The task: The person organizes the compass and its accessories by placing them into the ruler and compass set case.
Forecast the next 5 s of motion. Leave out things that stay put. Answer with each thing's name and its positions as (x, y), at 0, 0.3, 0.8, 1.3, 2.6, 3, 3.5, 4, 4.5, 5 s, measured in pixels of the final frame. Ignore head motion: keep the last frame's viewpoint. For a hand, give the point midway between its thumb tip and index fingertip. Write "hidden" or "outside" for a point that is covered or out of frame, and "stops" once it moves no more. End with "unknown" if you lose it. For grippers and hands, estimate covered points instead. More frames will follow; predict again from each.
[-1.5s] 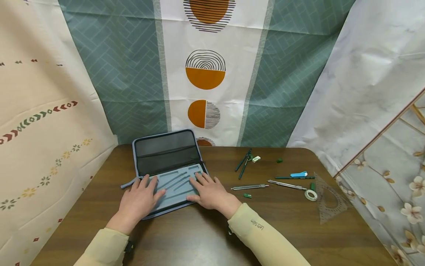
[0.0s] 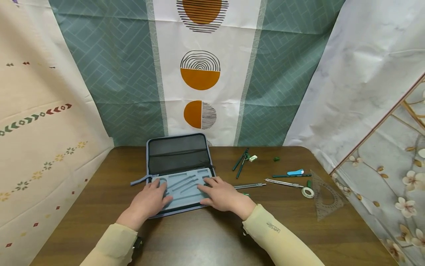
blue-gray compass set case: (181, 175) (187, 175) (194, 174) (199, 175) stops
left hand: (166, 192) (172, 192) (178, 191) (182, 190) (182, 192) (178, 195) (175, 196) stops
right hand: (197, 195) (204, 194) (211, 196) (215, 196) (220, 196) (220, 196) (217, 197) (220, 195) (249, 186) (260, 186)

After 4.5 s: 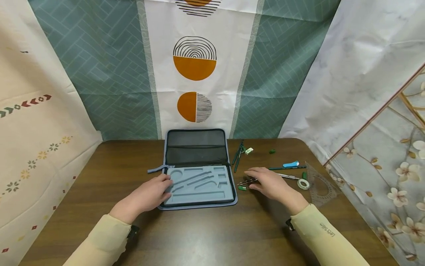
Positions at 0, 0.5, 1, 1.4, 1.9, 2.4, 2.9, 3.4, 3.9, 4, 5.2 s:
silver metal compass: (250, 182) (250, 182) (253, 180) (253, 180) (253, 181) (252, 181) (250, 179) (236, 176) (213, 176) (211, 176) (188, 180)
right hand: (246, 181) (257, 180) (259, 180) (259, 181) (260, 181) (260, 181) (258, 179) (243, 175) (222, 175) (220, 175) (195, 176)

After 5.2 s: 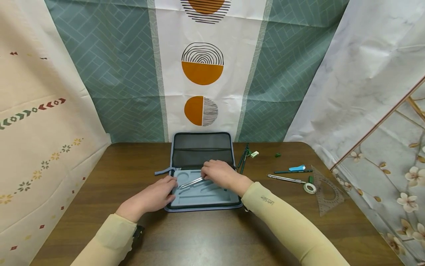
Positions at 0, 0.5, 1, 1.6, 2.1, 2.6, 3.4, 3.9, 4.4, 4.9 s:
right hand: (201, 178) (200, 179) (200, 180) (200, 180) (201, 180) (201, 179) (224, 173) (244, 174) (265, 177) (279, 180)

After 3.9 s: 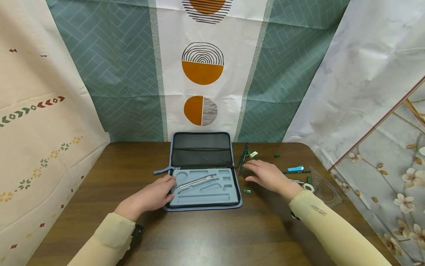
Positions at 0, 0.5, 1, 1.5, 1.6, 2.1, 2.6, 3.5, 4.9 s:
silver metal compass: (296, 181) (296, 181) (296, 181) (296, 181) (296, 181) (283, 178) (284, 177) (283, 177) (262, 175)
right hand: (243, 174) (264, 177) (278, 181) (284, 184) (285, 184) (285, 183) (286, 182) (284, 182) (274, 174)

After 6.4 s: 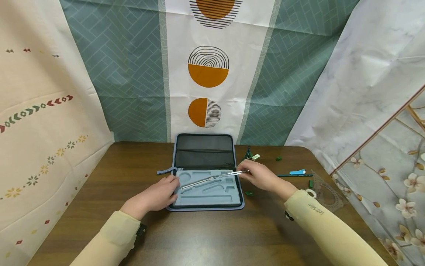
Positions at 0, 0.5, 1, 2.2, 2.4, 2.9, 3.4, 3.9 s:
silver metal compass: (230, 174) (218, 178) (207, 181) (197, 188) stops
right hand: (237, 175) (222, 178) (210, 181) (200, 187) stops

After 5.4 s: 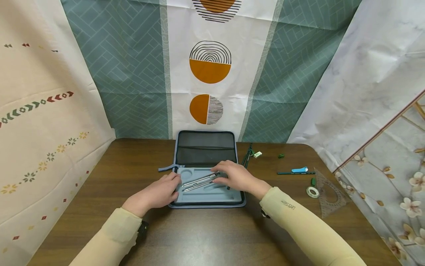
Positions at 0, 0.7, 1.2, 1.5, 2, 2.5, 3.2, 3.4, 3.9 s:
small green lead container: hidden (250, 191) (250, 191) (250, 191) (250, 191) (251, 191) (251, 189) (251, 187) (245, 178)
right hand: (211, 178) (237, 177) (246, 187) (249, 191) (251, 193) (251, 193) (253, 191) (251, 189) (246, 180)

